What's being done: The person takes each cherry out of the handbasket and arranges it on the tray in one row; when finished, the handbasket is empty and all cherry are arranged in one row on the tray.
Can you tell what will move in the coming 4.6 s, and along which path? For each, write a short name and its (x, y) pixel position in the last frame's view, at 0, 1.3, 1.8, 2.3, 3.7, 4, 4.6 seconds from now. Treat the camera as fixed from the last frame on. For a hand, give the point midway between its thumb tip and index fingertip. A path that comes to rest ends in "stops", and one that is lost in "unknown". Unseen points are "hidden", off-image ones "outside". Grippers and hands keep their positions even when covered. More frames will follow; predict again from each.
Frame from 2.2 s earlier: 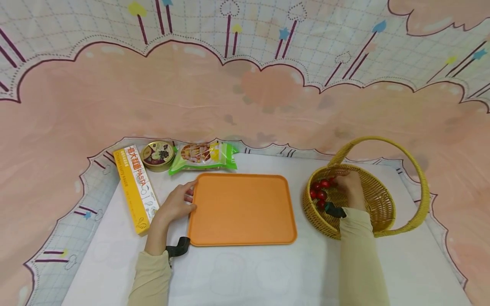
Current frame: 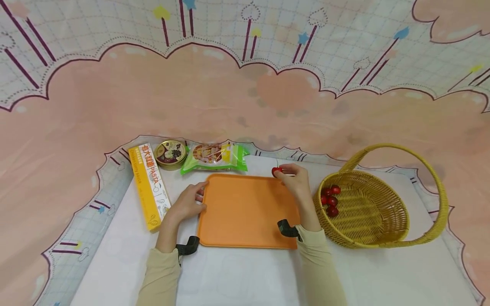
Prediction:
red cherry: (276, 172) (226, 189) stops
right hand: (272, 170) (222, 187) (221, 188) (227, 184) (311, 164) (328, 166) (342, 178)

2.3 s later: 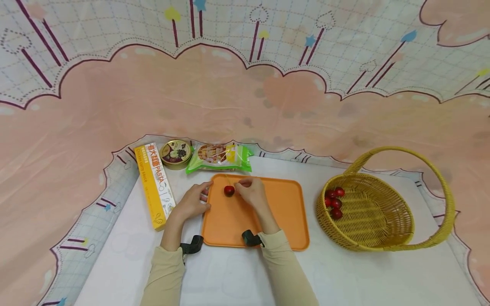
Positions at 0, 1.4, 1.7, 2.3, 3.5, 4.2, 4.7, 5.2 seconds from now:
red cherry: (339, 192) (339, 192) (339, 192) (339, 192) (347, 186) (339, 178) (330, 177) (299, 171)
right hand: (231, 184) (315, 165) (332, 168) (346, 180) (339, 183) (337, 175) (328, 173) (297, 166)

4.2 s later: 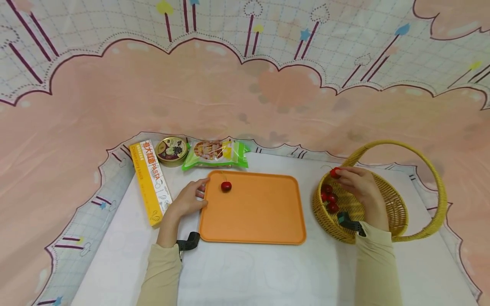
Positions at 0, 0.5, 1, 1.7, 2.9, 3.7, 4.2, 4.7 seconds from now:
red cherry: (335, 173) (326, 172) (295, 167) (247, 182) (237, 185) stops
right hand: (333, 170) (324, 168) (293, 162) (245, 178) (237, 183) (292, 166) (327, 170) (335, 183)

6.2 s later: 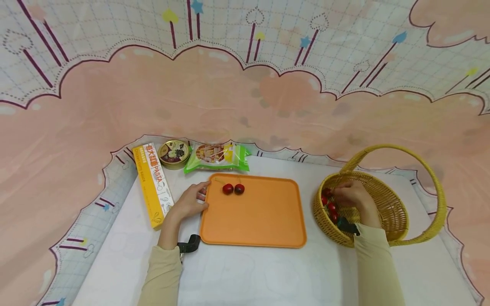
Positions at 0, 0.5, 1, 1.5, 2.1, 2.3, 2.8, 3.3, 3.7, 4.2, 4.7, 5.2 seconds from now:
red cherry: (328, 192) (328, 193) (335, 189) (322, 178) (280, 174) (264, 180) (249, 190) stops
right hand: (324, 193) (323, 192) (330, 188) (319, 176) (276, 174) (261, 180) (245, 188) (246, 187) (254, 183) (290, 169) (322, 173) (332, 185)

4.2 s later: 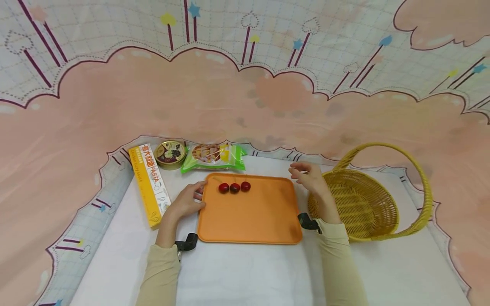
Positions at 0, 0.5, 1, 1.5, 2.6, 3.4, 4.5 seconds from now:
red cherry: (318, 198) (318, 198) (318, 198) (318, 198) (320, 200) (335, 185) (271, 176)
right hand: (285, 168) (316, 171) (326, 183) (314, 191) (311, 198) (330, 183) (268, 173)

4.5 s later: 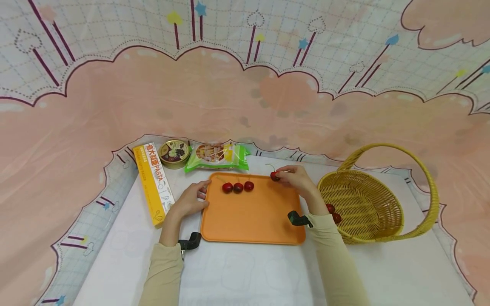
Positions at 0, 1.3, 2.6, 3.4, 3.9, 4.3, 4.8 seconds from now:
red cherry: (275, 176) (258, 187) stops
red cherry: (330, 208) (330, 208) (330, 208) (330, 208) (329, 208) (338, 199) (338, 188)
right hand: (272, 173) (257, 183) (320, 174) (324, 204) (322, 204) (330, 197) (332, 185)

